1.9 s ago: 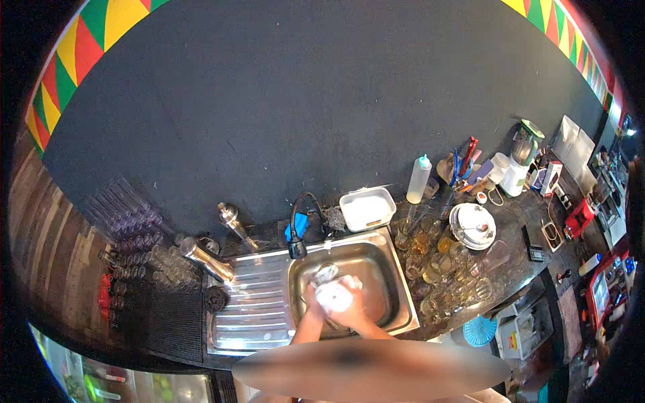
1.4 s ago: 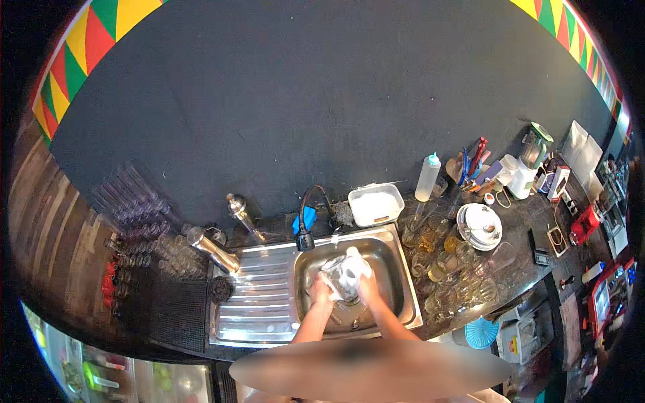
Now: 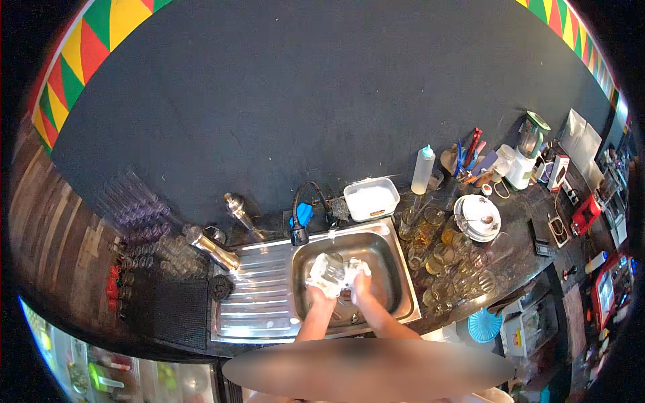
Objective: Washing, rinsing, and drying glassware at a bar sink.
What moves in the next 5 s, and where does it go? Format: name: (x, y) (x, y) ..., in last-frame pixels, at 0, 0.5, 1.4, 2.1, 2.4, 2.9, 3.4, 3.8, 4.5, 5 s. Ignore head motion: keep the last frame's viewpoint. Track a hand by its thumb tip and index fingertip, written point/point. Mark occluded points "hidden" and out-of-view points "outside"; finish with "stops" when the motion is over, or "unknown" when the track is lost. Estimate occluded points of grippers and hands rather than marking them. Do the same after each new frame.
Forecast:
clear glass mug: (328, 272) (317, 272) (320, 271) (326, 291) (327, 294) (333, 281) (339, 278) (345, 279) (337, 280) (333, 279)
soapy white dishcloth: (356, 271) (346, 274) (352, 263) (328, 300) (350, 279) (354, 276) (360, 281) (361, 278) (346, 287) (355, 287)
left hand: (316, 269)/(325, 258) (298, 270)/(311, 259) (300, 264)/(311, 255) (322, 278)/(320, 283) (327, 282)/(330, 280) (318, 265)/(329, 260) (314, 267)/(329, 260) (329, 266)/(341, 260) (318, 271)/(332, 264) (316, 266)/(330, 259)
right hand: (349, 271)/(352, 265) (345, 277)/(346, 269) (348, 263)/(349, 256) (331, 299)/(331, 285) (339, 290)/(341, 272) (355, 278)/(357, 271) (358, 282)/(355, 274) (360, 283)/(355, 279) (345, 296)/(337, 290) (355, 294)/(346, 291)

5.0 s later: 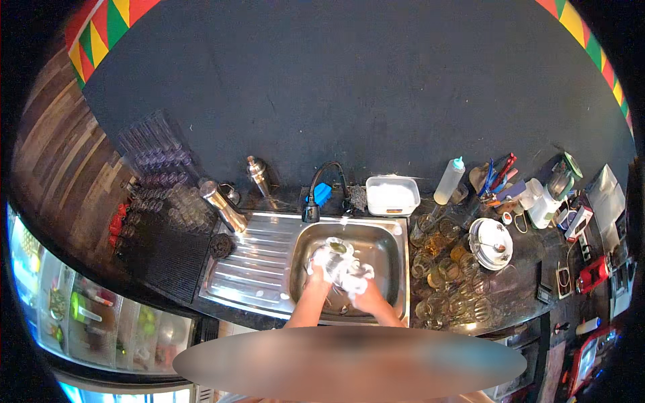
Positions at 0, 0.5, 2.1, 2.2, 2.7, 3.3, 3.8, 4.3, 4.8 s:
clear glass mug: (335, 264) (347, 266) (321, 263) (322, 260) (324, 267) (324, 265) (323, 261) (318, 265) (333, 267)
soapy white dishcloth: (355, 278) (354, 277) (339, 281) (341, 281) (340, 276) (338, 268) (337, 265) (332, 276) (342, 278)
left hand: (321, 247)/(338, 244) (328, 249)/(342, 246) (313, 254)/(327, 248) (307, 249)/(324, 245) (326, 251)/(331, 249) (314, 244)/(324, 241) (317, 248)/(327, 246) (314, 248)/(322, 252) (314, 251)/(326, 252)
right hand: (353, 285)/(344, 279) (351, 285)/(342, 279) (338, 270)/(333, 263) (339, 274)/(334, 261) (336, 276)/(334, 269) (323, 280)/(323, 262) (325, 271)/(328, 257) (322, 287)/(320, 270) (337, 285)/(333, 272)

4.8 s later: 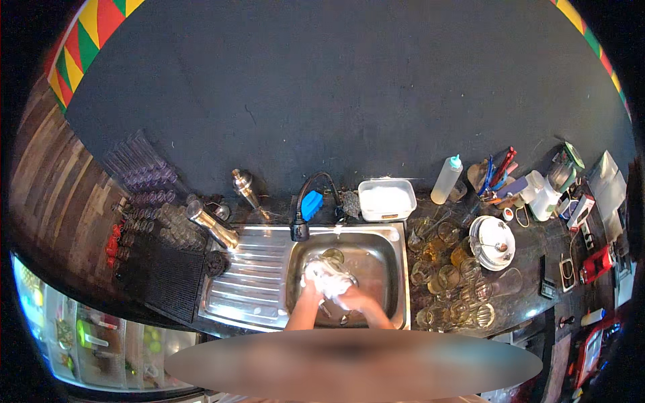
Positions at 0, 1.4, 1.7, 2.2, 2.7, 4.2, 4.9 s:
clear glass mug: (326, 279) (310, 282) (302, 289) (298, 291) (303, 288) (324, 277) (321, 277)
soapy white dishcloth: (337, 288) (359, 199) stops
left hand: (305, 264)/(318, 264) (288, 269)/(301, 267) (281, 273)/(293, 274) (279, 275)/(293, 276) (284, 274)/(296, 273) (314, 259)/(318, 259) (333, 263)/(328, 248)
right hand: (333, 296)/(327, 284) (338, 222)/(345, 217) (337, 221)/(337, 209) (325, 234)/(328, 219) (301, 259)/(301, 258) (336, 253)/(334, 257) (300, 242)/(305, 234)

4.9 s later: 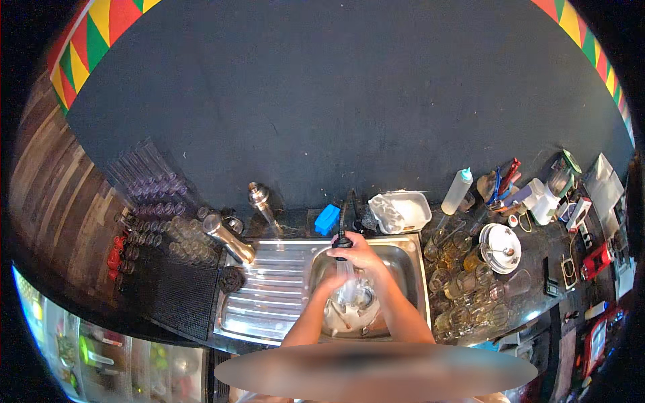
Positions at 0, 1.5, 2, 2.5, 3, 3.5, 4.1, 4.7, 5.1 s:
clear glass mug: (348, 289) (339, 280) (328, 267) (331, 278) (330, 282) (322, 280) (336, 286) (348, 294) (346, 284)
black flexible faucet with spray head: (342, 246) (331, 252) (331, 252) (331, 252) (331, 252) (331, 252) (329, 249) (343, 251) (343, 251)
left hand: (361, 275)/(352, 261) (321, 273)/(335, 266) (316, 263)/(327, 256) (330, 281)/(323, 279) (340, 289)/(327, 275) (336, 295)/(326, 276) (339, 294)/(335, 273) (338, 285)/(351, 284) (360, 293)/(348, 275)
right hand: (332, 255)/(336, 247) (363, 264)/(357, 263) (363, 273)/(359, 280) (340, 266)/(328, 269) (341, 271)/(338, 275) (347, 254)/(342, 256) (326, 257)/(327, 249) (339, 263)/(338, 254) (339, 258)/(339, 250)

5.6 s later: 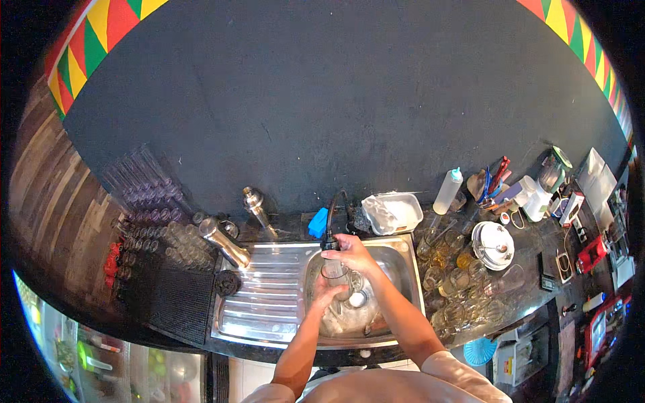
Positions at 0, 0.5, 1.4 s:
left hand: (347, 286)/(337, 270) (341, 286)/(336, 272) (326, 275)/(342, 272)

